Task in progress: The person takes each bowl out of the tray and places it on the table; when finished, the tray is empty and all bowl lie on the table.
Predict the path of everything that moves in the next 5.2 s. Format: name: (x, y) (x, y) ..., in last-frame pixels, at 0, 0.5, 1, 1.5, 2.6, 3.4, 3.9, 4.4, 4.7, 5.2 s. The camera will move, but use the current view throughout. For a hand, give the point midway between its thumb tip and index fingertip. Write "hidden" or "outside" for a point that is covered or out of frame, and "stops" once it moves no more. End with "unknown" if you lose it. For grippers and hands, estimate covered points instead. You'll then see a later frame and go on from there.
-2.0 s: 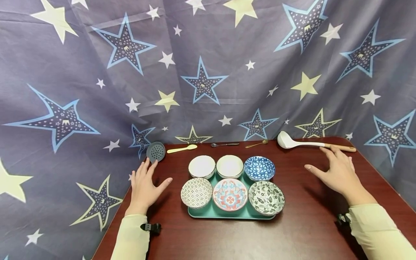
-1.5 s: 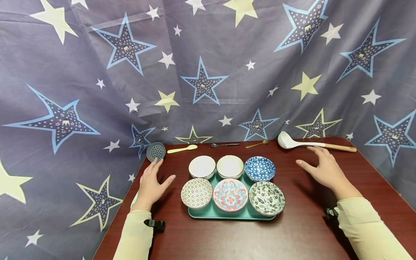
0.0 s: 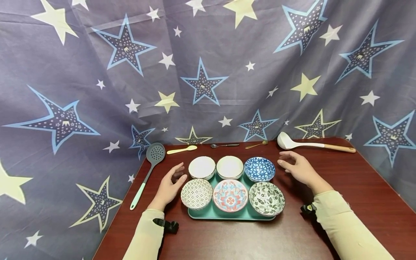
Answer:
blue patterned bowl: (259, 170) (259, 170) (259, 170) (259, 170) (261, 167) (269, 161) (280, 161) (282, 166) stops
right hand: (274, 157) (270, 159) (266, 161) (264, 163) (266, 161) (276, 156) (286, 156) (288, 161) stops

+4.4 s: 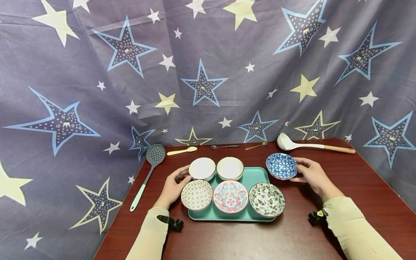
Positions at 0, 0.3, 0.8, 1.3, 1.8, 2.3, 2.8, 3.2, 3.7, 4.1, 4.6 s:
right hand: (288, 162) (288, 162) (287, 164) (288, 161) (292, 149) (274, 141) (255, 142) (243, 147) (236, 153) (234, 156) (232, 159)

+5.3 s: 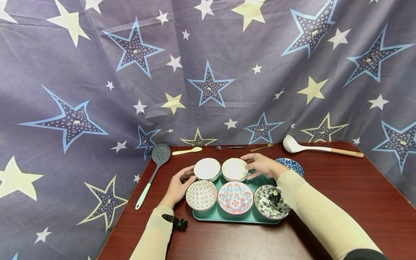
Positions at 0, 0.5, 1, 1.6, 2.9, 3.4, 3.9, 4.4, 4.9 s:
cream bowl: (235, 170) (236, 170) (239, 164) (245, 158) (270, 154) (284, 154) (293, 159) (308, 160) (318, 161)
right hand: (238, 162) (239, 162) (244, 157) (250, 152) (276, 149) (289, 150) (298, 156) (313, 158) (325, 161)

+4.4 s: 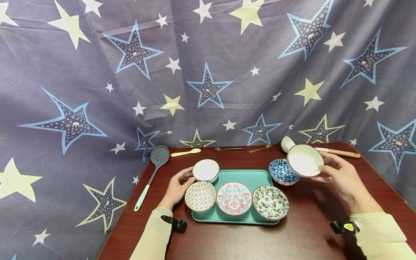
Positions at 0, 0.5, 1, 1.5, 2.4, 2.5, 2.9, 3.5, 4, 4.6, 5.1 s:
cream bowl: (306, 161) (316, 162) (320, 163) (322, 165) (320, 172) stops
right hand: (311, 159) (323, 161) (327, 163) (329, 166) (326, 171) (326, 171) (326, 172) (326, 172) (326, 172) (331, 169) (334, 159)

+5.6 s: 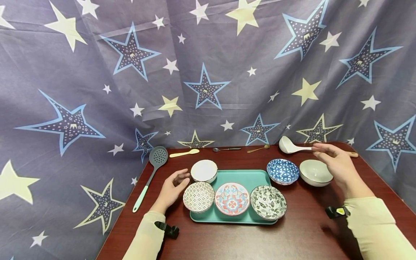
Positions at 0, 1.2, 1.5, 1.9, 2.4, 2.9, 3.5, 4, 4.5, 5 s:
left hand: (185, 174) (185, 194) stops
right hand: (309, 148) (258, 143) (250, 144) (240, 145) (227, 149) (219, 153) (209, 160) (209, 163) stops

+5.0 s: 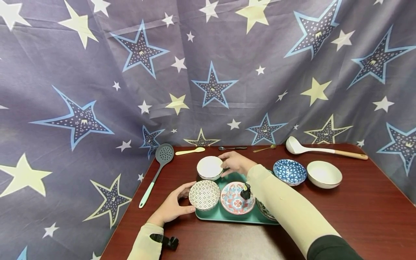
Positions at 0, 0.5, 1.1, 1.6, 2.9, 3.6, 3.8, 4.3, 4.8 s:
white bowl: (211, 168) (213, 160) (225, 155) (242, 152) (298, 153) (328, 158) (338, 157) (361, 160) (367, 166)
right hand: (215, 162) (219, 155) (231, 151) (249, 147) (305, 151) (336, 160) (347, 159) (370, 164) (378, 171)

